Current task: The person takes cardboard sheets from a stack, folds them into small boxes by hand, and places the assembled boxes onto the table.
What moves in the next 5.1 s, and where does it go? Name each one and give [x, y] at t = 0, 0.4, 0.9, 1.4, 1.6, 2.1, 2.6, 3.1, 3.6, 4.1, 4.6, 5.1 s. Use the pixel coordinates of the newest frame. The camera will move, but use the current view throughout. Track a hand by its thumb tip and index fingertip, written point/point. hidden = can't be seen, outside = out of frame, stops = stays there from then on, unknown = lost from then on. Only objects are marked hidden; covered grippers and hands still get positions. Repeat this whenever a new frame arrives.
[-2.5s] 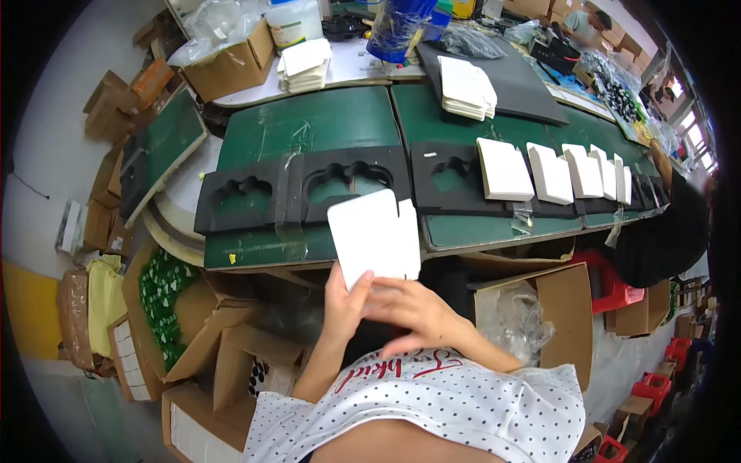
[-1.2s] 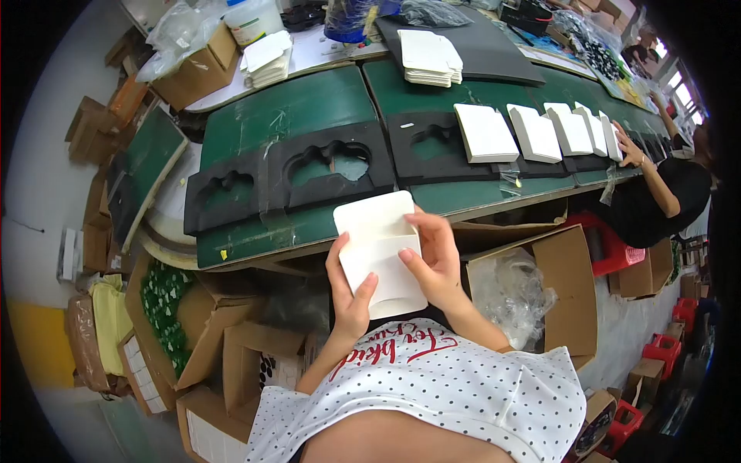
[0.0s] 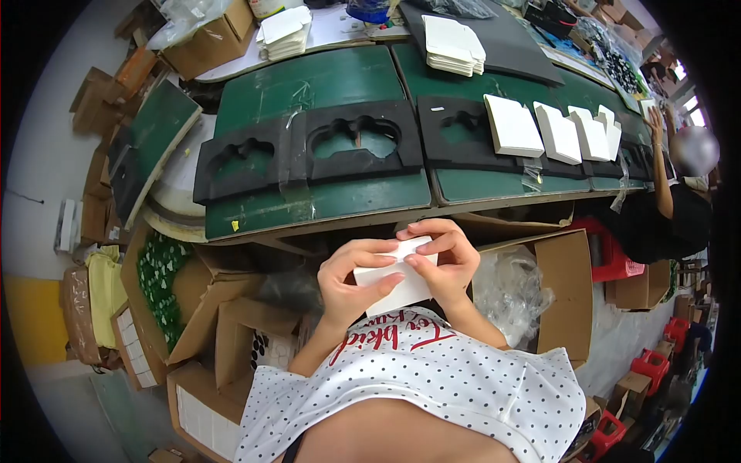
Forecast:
white cardboard box: [394, 275] [437, 230] [476, 109] [486, 116] stops
white cardboard box: hidden hidden hidden [437, 36] [436, 34] [335, 205] [362, 239] [359, 227] [345, 251] [338, 279] [343, 279] [396, 94]
left hand: [396, 275]/[388, 262] [404, 243]/[419, 216] [513, 149]/[477, 109] [450, 221]/[465, 218] [373, 246]/[392, 240] [337, 225]/[322, 199] [376, 262]/[313, 210] [381, 264]/[311, 213] [324, 248]/[312, 223] [323, 250]/[317, 238] [342, 286]/[337, 254] [442, 127]/[407, 94]
right hand: [405, 258]/[420, 252] [462, 192]/[469, 176] [508, 131]/[515, 129] [440, 53]/[450, 33] [438, 62]/[446, 52] [377, 283]/[363, 259] [380, 255]/[382, 239] [351, 251]/[373, 244] [367, 240]/[376, 224] [359, 248]/[367, 234] [355, 262]/[374, 256] [538, 206]/[512, 206]

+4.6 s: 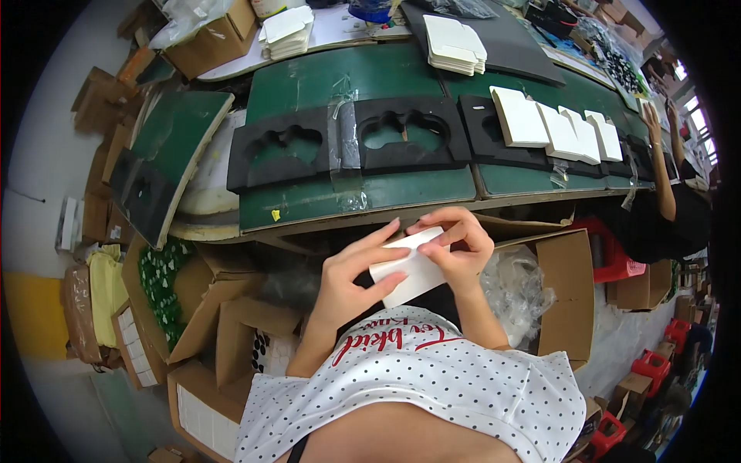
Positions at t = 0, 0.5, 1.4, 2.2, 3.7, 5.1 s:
white cardboard box: [409, 267] [442, 92] [485, 112] stops
white cardboard box: hidden [454, 36] [444, 35] [374, 216] [359, 275] [441, 112]
left hand: [400, 276]/[398, 243] [484, 127]/[450, 93] [391, 236]/[405, 236] [367, 244]/[359, 214] [341, 246]/[332, 235] [461, 156]/[460, 132]
right hand: [418, 250]/[435, 245] [579, 200]/[558, 200] [436, 63]/[443, 52] [388, 231]/[397, 199] [374, 250]/[379, 239] [404, 65]/[420, 46]

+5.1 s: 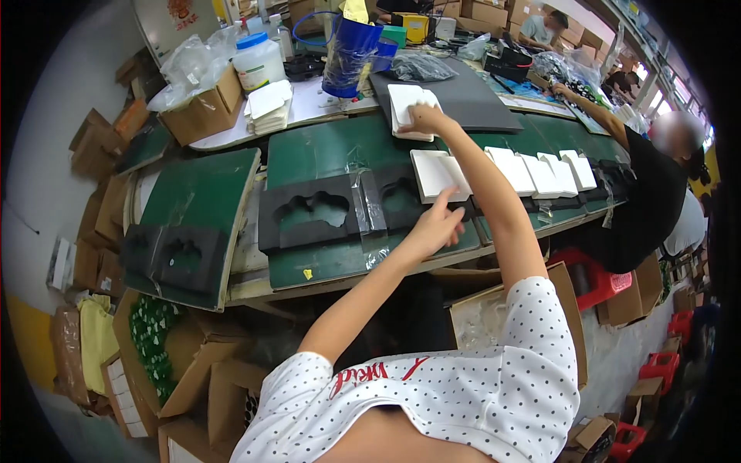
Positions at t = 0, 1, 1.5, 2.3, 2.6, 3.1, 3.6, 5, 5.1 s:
white cardboard box: [411, 108] [360, 282] [365, 284] [349, 309] [347, 324] [339, 330] [341, 328] [391, 182] [391, 182]
white cardboard box: hidden hidden hidden hidden hidden hidden [361, 134] [384, 113] [383, 114]
left hand: [462, 212]/[457, 192] [347, 306]/[343, 280] [372, 313]/[330, 272] [330, 299]/[336, 283] [346, 325]/[339, 310] [339, 317]/[329, 308] [348, 334]/[346, 317] [344, 285]/[358, 275] [318, 285]/[332, 278]
right hand: [400, 134]/[413, 114] [375, 282]/[378, 248] [372, 300]/[375, 271] [367, 285]/[365, 279] [356, 310]/[374, 300] [353, 309]/[361, 306] [348, 321]/[371, 319] [375, 135]/[384, 123] [375, 129]/[382, 123]

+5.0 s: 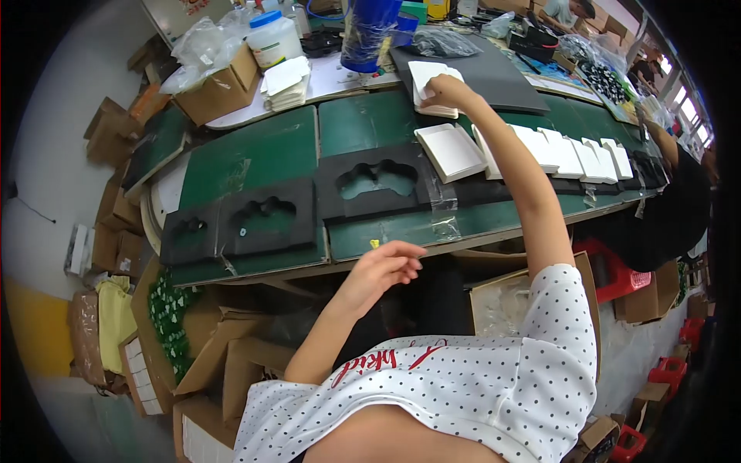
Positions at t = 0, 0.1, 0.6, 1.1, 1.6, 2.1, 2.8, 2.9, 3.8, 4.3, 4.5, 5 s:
white cardboard box: [433, 83] [433, 85] [350, 233] [352, 267] [358, 286] [354, 303] [343, 311] [342, 311] [390, 153] [419, 166] stops
white cardboard box: hidden hidden hidden hidden hidden hidden hidden hidden [416, 90] [404, 83] [381, 110] [308, 216]
white cardboard box: hidden hidden hidden hidden hidden hidden hidden hidden hidden [401, 89] [383, 108] [306, 188]
left hand: [404, 262]/[419, 251] [375, 261]/[390, 254] [340, 254]/[330, 225] [370, 287]/[321, 247] [342, 279]/[349, 274] [353, 289]/[338, 270] [355, 303]/[345, 291] [353, 302]/[345, 292] [405, 177]/[388, 147] [379, 203]/[388, 187] [319, 200]/[336, 182] [286, 215]/[283, 197]
right hand: [423, 106]/[431, 94] [423, 100]/[429, 94] [373, 324]/[354, 301] [384, 276]/[386, 264] [398, 265]/[400, 267] [379, 281]/[389, 263] [361, 289]/[373, 278] [359, 292]/[372, 280] [402, 107]/[410, 79] [416, 86]/[410, 80] [401, 148]/[398, 137] [353, 235]/[346, 227]

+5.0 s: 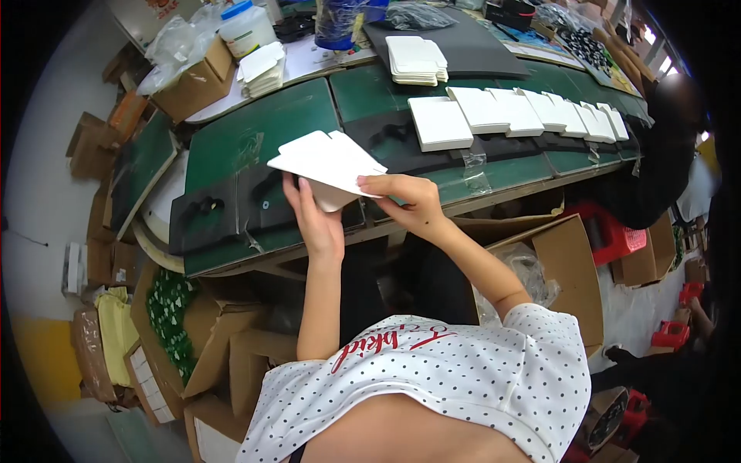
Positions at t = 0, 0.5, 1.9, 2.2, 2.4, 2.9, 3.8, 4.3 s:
white cardboard box: [328, 179] [357, 195] [370, 257] [367, 262] [362, 267] [362, 270] [394, 134] [399, 133]
white cardboard box: [324, 148] [298, 183] [298, 183] [298, 183] [298, 183] [298, 183] [298, 183] [289, 209]
left hand: [303, 181]/[294, 165] [345, 214]/[340, 191] [344, 233]/[334, 223] [341, 234]/[333, 224] [337, 240]/[329, 231] [345, 273]/[341, 243] [397, 177]/[394, 146] [291, 215]/[285, 201]
right hand: [378, 196]/[372, 187] [367, 210]/[365, 177] [375, 227]/[378, 214] [375, 227]/[375, 218] [372, 231]/[372, 224] [350, 259]/[372, 245] [419, 184]/[413, 187] [336, 234]/[319, 220]

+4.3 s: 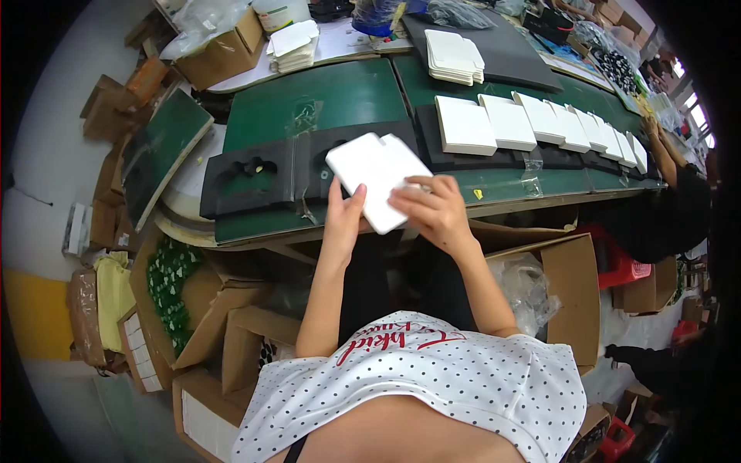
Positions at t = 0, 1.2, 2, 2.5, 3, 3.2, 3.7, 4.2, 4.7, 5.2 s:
white cardboard box: [377, 179] [375, 259] [368, 263] [368, 266] [407, 244] [375, 127] [418, 123] [435, 127] [460, 123] [460, 123]
white cardboard box: [454, 52] [454, 52] [454, 52] [454, 52] [454, 52] [454, 52] [454, 52] [423, 53] [328, 190] [328, 263]
left hand: [363, 188]/[349, 173] [348, 238]/[324, 208] [346, 244]/[337, 234] [349, 267]/[344, 238] [367, 238]/[388, 222] [370, 164]/[349, 134] [444, 165]/[435, 136] [442, 155]/[426, 121] [304, 202]/[286, 166] [309, 289]/[281, 251]
right hand: [408, 215]/[396, 197] [408, 222]/[416, 209] [383, 225]/[385, 217] [360, 250]/[379, 240] [470, 190]/[458, 188] [530, 191]/[519, 188] [442, 47]/[443, 45] [417, 75]/[423, 63] [354, 247]/[352, 230] [345, 252]/[343, 229]

